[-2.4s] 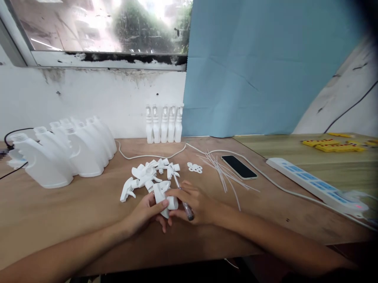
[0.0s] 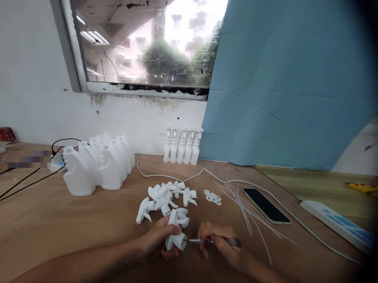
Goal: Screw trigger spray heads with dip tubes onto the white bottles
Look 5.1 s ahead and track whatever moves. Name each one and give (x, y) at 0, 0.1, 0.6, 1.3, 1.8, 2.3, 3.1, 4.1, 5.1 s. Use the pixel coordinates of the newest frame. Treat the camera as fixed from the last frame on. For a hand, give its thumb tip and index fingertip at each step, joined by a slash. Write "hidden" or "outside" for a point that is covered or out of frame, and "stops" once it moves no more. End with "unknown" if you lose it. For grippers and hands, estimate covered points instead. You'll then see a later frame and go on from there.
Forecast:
metal pick tool: (214, 241) (218, 249) (218, 257) (220, 242) (237, 195) (246, 197) (247, 200) (234, 159) (221, 163)
white trigger spray head: (176, 231) (176, 234) (173, 233) (172, 217) (167, 207) (171, 212) stops
white plastic bottle: (167, 152) (167, 152) (167, 152) (167, 152) (167, 152) (167, 152) (164, 151) (190, 183) (180, 178)
white trigger spray head: (168, 133) (168, 133) (168, 133) (168, 133) (168, 133) (168, 133) (166, 130) (217, 142) (210, 145)
left hand: (183, 230)/(180, 228) (184, 233)/(181, 229) (178, 226)/(179, 231) (172, 205)/(176, 210) (167, 207)/(173, 202) (170, 190)/(173, 181) (170, 134)/(166, 125) (205, 175)/(196, 144) (191, 182)/(188, 168)
right hand: (211, 233)/(204, 249) (212, 241)/(202, 254) (210, 250)/(194, 263) (208, 237)/(193, 235) (224, 185)/(215, 189) (230, 184)/(223, 190) (232, 189)/(225, 196) (208, 150)/(211, 150) (201, 159)/(206, 152)

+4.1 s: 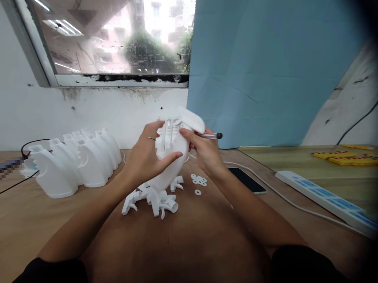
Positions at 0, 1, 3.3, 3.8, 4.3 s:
metal pick tool: (207, 136) (196, 142) (243, 117) (227, 127) (223, 131)
white plastic bottle: (168, 165) (159, 162) (81, 178) stops
white trigger spray head: (190, 120) (185, 125) (219, 108) (217, 128) (214, 136)
thin plastic dip tube: hidden hidden (236, 152) (227, 160) (222, 163)
left hand: (181, 155)/(170, 125) (170, 165)/(167, 152) unknown
right hand: (181, 129)/(187, 131) (176, 139)/(182, 133) (222, 111)/(222, 120) (216, 130)/(219, 134) (211, 136)/(216, 140)

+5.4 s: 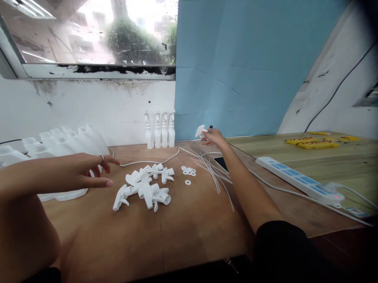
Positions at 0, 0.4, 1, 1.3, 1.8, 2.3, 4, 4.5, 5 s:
metal pick tool: (210, 130) (189, 130) (187, 132) (179, 135) (167, 145) (170, 144) (184, 154) (184, 160) (181, 164)
white trigger spray head: (201, 130) (175, 133) (139, 143) (143, 148) (142, 148) (140, 150) (121, 173) (117, 178) (117, 180)
right hand: (202, 132)/(201, 134) (172, 133)/(176, 139) (168, 127)/(172, 122) (162, 136)/(167, 140) (159, 144)/(165, 150) (157, 137)/(166, 146) (176, 165)/(180, 166) (180, 176)/(181, 175) (179, 178)/(175, 180)

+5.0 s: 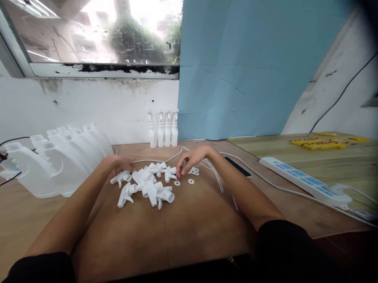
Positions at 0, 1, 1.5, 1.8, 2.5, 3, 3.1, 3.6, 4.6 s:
metal pick tool: (185, 164) (189, 162) (191, 158) (195, 158) (209, 163) (199, 130) (201, 124) (212, 112) (213, 126)
white plastic bottle: (152, 136) (152, 136) (152, 136) (152, 136) (154, 134) (154, 150) (165, 159) (173, 156) (170, 146)
white trigger spray head: (151, 116) (151, 116) (151, 116) (151, 116) (152, 115) (157, 102) (172, 104) (203, 100) (198, 105)
white ring gasket: (177, 183) (186, 175) (187, 175) (187, 175) hidden hidden hidden hidden hidden
right hand: (184, 177)/(179, 179) (191, 176)/(189, 176) (188, 170)/(188, 170) (191, 169)/(188, 170) (206, 175)/(194, 175) (185, 135)/(184, 139) (183, 128)/(179, 129) (188, 106)/(189, 115) (182, 123)/(184, 123)

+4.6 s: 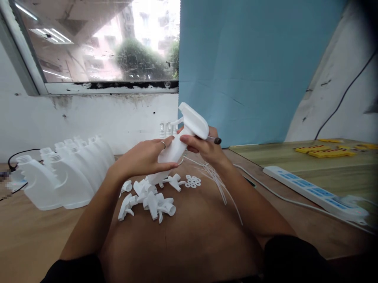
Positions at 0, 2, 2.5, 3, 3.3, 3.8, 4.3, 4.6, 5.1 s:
metal pick tool: (209, 139) (226, 150) (216, 161) (223, 157) (217, 156) (202, 192) (198, 218) (202, 192) (198, 219)
white plastic bottle: (167, 160) hidden hidden (40, 195) stops
white trigger spray head: (193, 122) (203, 140) (195, 154) (206, 148) (207, 149) (182, 182) (173, 215) (162, 207) (160, 211)
thin plastic dip tube: hidden (208, 179) (212, 179) (216, 180) (218, 196) stops
right hand: (180, 136)/(182, 135) (210, 143)/(209, 150) (201, 157)/(205, 163) (208, 151)/(213, 159) (208, 152)/(209, 155) (187, 187)/(186, 183) (181, 223)/(177, 208) (203, 181)/(189, 194) (187, 216)/(180, 219)

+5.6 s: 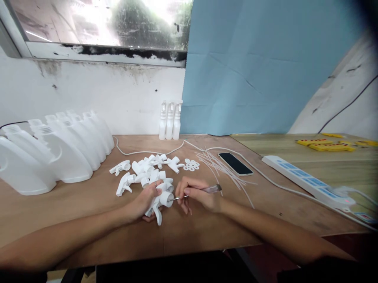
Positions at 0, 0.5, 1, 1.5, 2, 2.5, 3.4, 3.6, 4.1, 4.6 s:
metal pick tool: (198, 193) (192, 186) (189, 206) (202, 174) (197, 175) (197, 171) (193, 170) (195, 170) (198, 167) (197, 127)
white trigger spray head: (161, 199) (158, 193) (156, 189) (152, 172) (146, 168) (146, 175) (149, 171) (149, 174) (149, 174) hidden
white bottle with spray head: (162, 123) (162, 123) (162, 123) (162, 123) (162, 123) (162, 123) (162, 123) (162, 123) (162, 123) (170, 157)
white ring gasket: hidden hidden hidden (179, 183) (179, 183) (190, 171) hidden hidden hidden hidden
left hand: (166, 189)/(165, 193) (160, 180)/(160, 191) (159, 177)/(160, 196) (155, 166)/(153, 170) (150, 167)/(149, 161) (149, 176)/(155, 167) (157, 165)/(160, 161) (163, 130)/(165, 122) (168, 113)/(164, 100) (170, 122)/(173, 98)
right hand: (183, 192)/(183, 200) (183, 182)/(179, 188) (176, 201)/(166, 196) (192, 167)/(183, 166) (184, 173)/(185, 176) (190, 168)/(191, 174) (188, 167)/(190, 174) (189, 166)/(190, 171) (193, 164)/(192, 168) (184, 122)/(180, 127)

